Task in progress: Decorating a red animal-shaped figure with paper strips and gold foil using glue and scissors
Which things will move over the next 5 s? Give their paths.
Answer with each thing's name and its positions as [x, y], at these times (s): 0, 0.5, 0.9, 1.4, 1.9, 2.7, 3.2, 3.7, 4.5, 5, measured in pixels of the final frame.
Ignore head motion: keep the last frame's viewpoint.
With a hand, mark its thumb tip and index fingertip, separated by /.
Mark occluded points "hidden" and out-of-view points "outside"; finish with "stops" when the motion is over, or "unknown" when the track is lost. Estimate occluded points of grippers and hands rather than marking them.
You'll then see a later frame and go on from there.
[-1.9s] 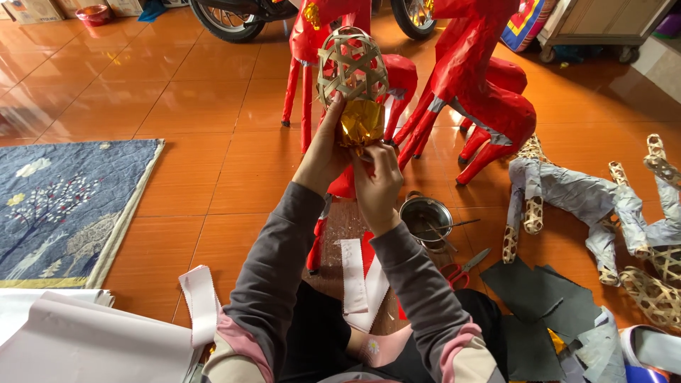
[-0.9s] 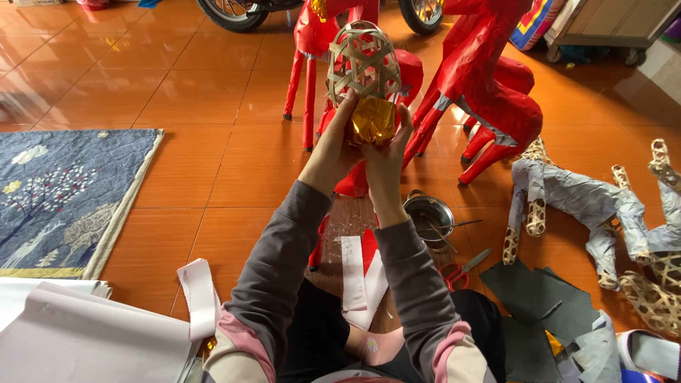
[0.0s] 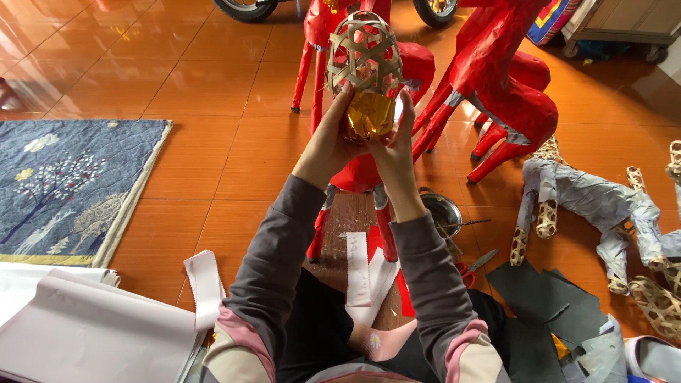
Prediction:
red paper horse with woven bamboo head: [360, 144] [361, 152] [358, 154] [359, 151] [360, 151] [375, 147] [375, 147] [375, 147] [375, 147] [367, 151]
white-backed red paper strip: [358, 268] [358, 268] [358, 268] [358, 268] [358, 268] [358, 268] [358, 268] [354, 260] [363, 171] [402, 113]
left hand: [351, 81]/[375, 94] [342, 132]/[351, 129] [352, 142]/[353, 153] [356, 139]/[358, 158] [356, 139]/[354, 153] [362, 168]/[368, 180] [366, 289]/[356, 277] [360, 267]/[356, 261] [323, 176]/[343, 169] [326, 103]/[339, 105]
right hand: [373, 139]/[406, 89] [392, 149]/[389, 149] [373, 142]/[374, 151] [370, 139]/[374, 153] [368, 141]/[368, 156] [396, 238]/[393, 247] [383, 312]/[374, 303] [378, 309]/[376, 301] [389, 150]/[366, 157] [415, 98]/[399, 111]

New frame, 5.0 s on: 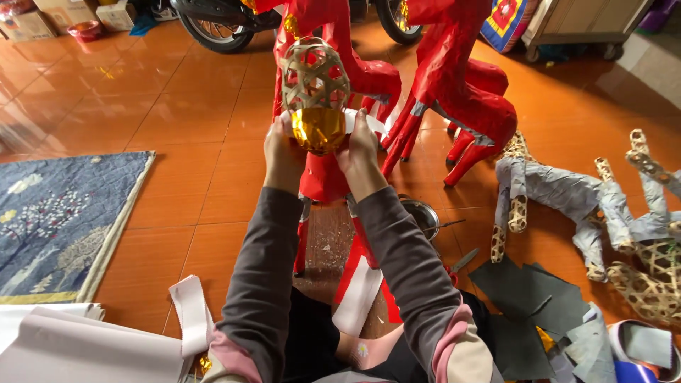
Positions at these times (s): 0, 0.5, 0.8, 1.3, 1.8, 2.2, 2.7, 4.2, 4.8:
red paper horse with woven bamboo head: [322, 160] [320, 159] [319, 159] [316, 155] [316, 156] [313, 155] [305, 148] [326, 169] [326, 169]
white-backed red paper strip: [356, 121] [361, 112] [360, 100] [358, 99] hidden hidden hidden hidden hidden
white-backed red paper strip: hidden hidden hidden hidden [353, 296] [353, 296] [353, 296] [364, 282] [337, 233]
thin glue brush: hidden hidden hidden hidden hidden hidden hidden [428, 231] [394, 241]
left hand: [280, 118]/[293, 119] [276, 107]/[290, 117] [273, 95]/[287, 104] [341, 73]/[312, 77] [318, 87]/[274, 65] [283, 79]/[244, 37] [287, 79]/[262, 24] [351, 306]/[342, 300] [329, 246]/[329, 231]
right hand: [362, 106]/[352, 120] [324, 92]/[314, 106] [319, 99]/[321, 104] [346, 91]/[341, 92] [335, 80]/[349, 63] [330, 75]/[343, 53] [331, 90]/[329, 56] [427, 242]/[429, 234] [400, 264]/[401, 258]

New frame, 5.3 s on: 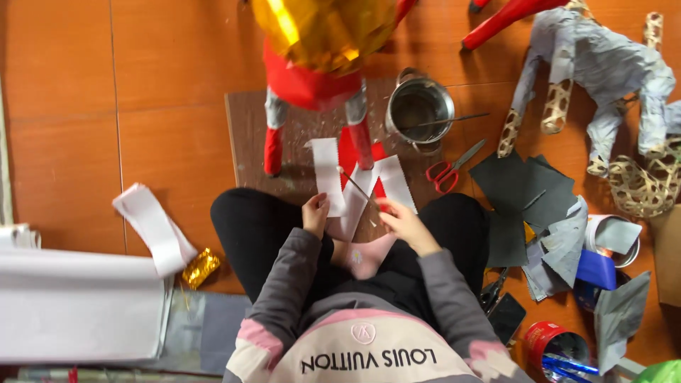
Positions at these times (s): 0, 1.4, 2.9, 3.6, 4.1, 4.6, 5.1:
red paper horse with woven bamboo head: [316, 59] [316, 59] [316, 59] [323, 16] [327, 34] [330, 49] [341, 80]
gold foil piece: [325, 27] [325, 27] [325, 27] [334, 8] [342, 15] [339, 12] [348, 35]
white-backed red paper strip: [328, 176] [323, 182] [354, 104] [440, 23] [499, 13] outside outside
thin glue brush: [360, 189] [315, 163] [444, 159] stops
left hand: [328, 200]/[325, 190] [325, 203]/[324, 204] [301, 140]/[334, 109] outside outside outside outside
right hand: [383, 213]/[376, 202] [335, 188]/[328, 173] [392, 96]/[324, 82] [424, 1]/outside [393, 32]/outside outside unknown

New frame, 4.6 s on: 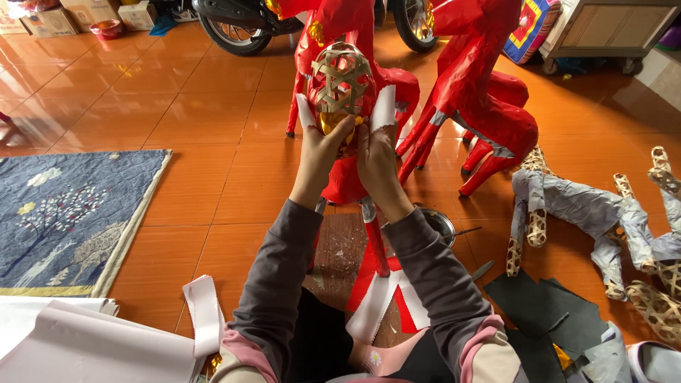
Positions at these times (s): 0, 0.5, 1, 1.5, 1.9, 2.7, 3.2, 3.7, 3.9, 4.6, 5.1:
red paper horse with woven bamboo head: [345, 154] [346, 160] [346, 163] [343, 162] [342, 162] [342, 159] [345, 164] [363, 143] [358, 145] [357, 152] [353, 156]
gold foil piece: [343, 130] [343, 131] [346, 134] [339, 131] [339, 132] [337, 131] [327, 138] [319, 144] [318, 149] [331, 142] [349, 128]
white-backed red paper strip: [382, 110] [361, 100] [313, 109] [310, 107] [317, 106] [315, 112] [333, 115] [350, 118] [347, 126] [355, 123] [367, 112]
left hand: [357, 111]/[301, 90] [347, 113]/[306, 88] [345, 114]/[305, 90] [305, 124]/[301, 100] [322, 106]/[347, 105] [312, 100]/[337, 102] [330, 94]/[304, 77] [293, 148]/[292, 136] [295, 143]/[303, 133] [303, 164]/[309, 158] [291, 212]/[298, 212]
right hand: [363, 119]/[371, 118] [357, 119]/[392, 80] [349, 100]/[375, 63] [345, 89]/[367, 55] [343, 89]/[363, 58] [343, 86]/[356, 58] [346, 93]/[346, 65] [400, 122]/[390, 126] [382, 127]/[375, 109] [411, 154]/[390, 151] [386, 232]/[386, 222]

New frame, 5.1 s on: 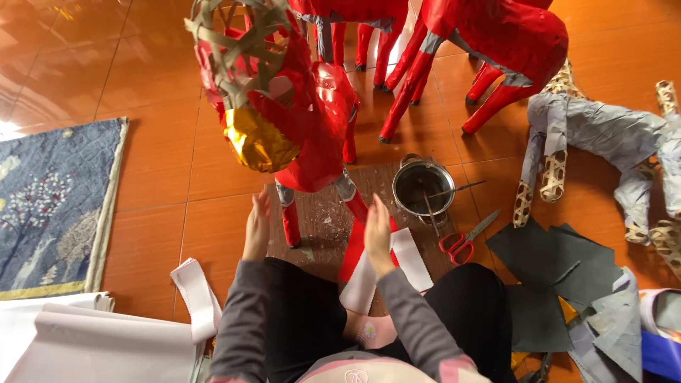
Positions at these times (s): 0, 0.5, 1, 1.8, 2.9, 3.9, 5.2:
red paper horse with woven bamboo head: [306, 133] [306, 133] [313, 139] [191, 187] [159, 255] [161, 254] [153, 272]
white-backed red paper strip: [279, 113] [279, 113] [290, 121] hidden hidden hidden hidden
thin glue brush: [431, 214] [434, 201] [409, 220] [392, 180] [375, 195] [435, 199] hidden
left hand: [255, 200]/[267, 192] [290, 262]/[291, 258] [350, 182]/[337, 170] [200, 237]/[242, 215] [179, 293]/[218, 273] [175, 306]/[232, 276] [173, 320]/[230, 288]
right hand: [370, 208]/[371, 194] [416, 217]/[417, 213] [413, 248]/[417, 229] [407, 228]/[405, 209] [386, 234]/[389, 215] [441, 211]/[443, 204] [324, 159]/[341, 113]

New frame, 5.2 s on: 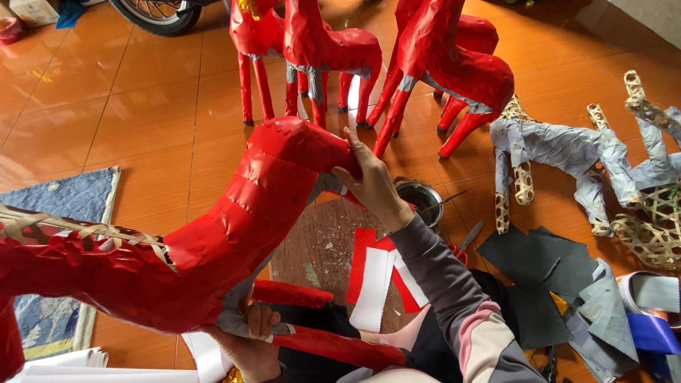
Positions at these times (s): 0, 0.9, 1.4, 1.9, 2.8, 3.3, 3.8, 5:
red paper horse with woven bamboo head: [218, 250] [222, 242] [218, 246] [212, 250] [251, 217] [250, 211] [294, 161] [338, 143]
gold foil piece: hidden hidden hidden hidden outside outside [243, 169] [382, 125]
left hand: [201, 330]/[253, 296] [206, 333]/[255, 309] [200, 332]/[247, 312] [211, 322]/[250, 296] [228, 291]/[262, 274] [232, 283]/[264, 263] [317, 234]/[323, 219] [324, 253]/[309, 240]
right hand: [335, 168]/[347, 129] [355, 153]/[353, 130] [341, 171]/[353, 131] [333, 181]/[347, 136] [343, 186]/[362, 139] [353, 184]/[376, 134] [331, 269]/[340, 237] [366, 228]/[372, 209]

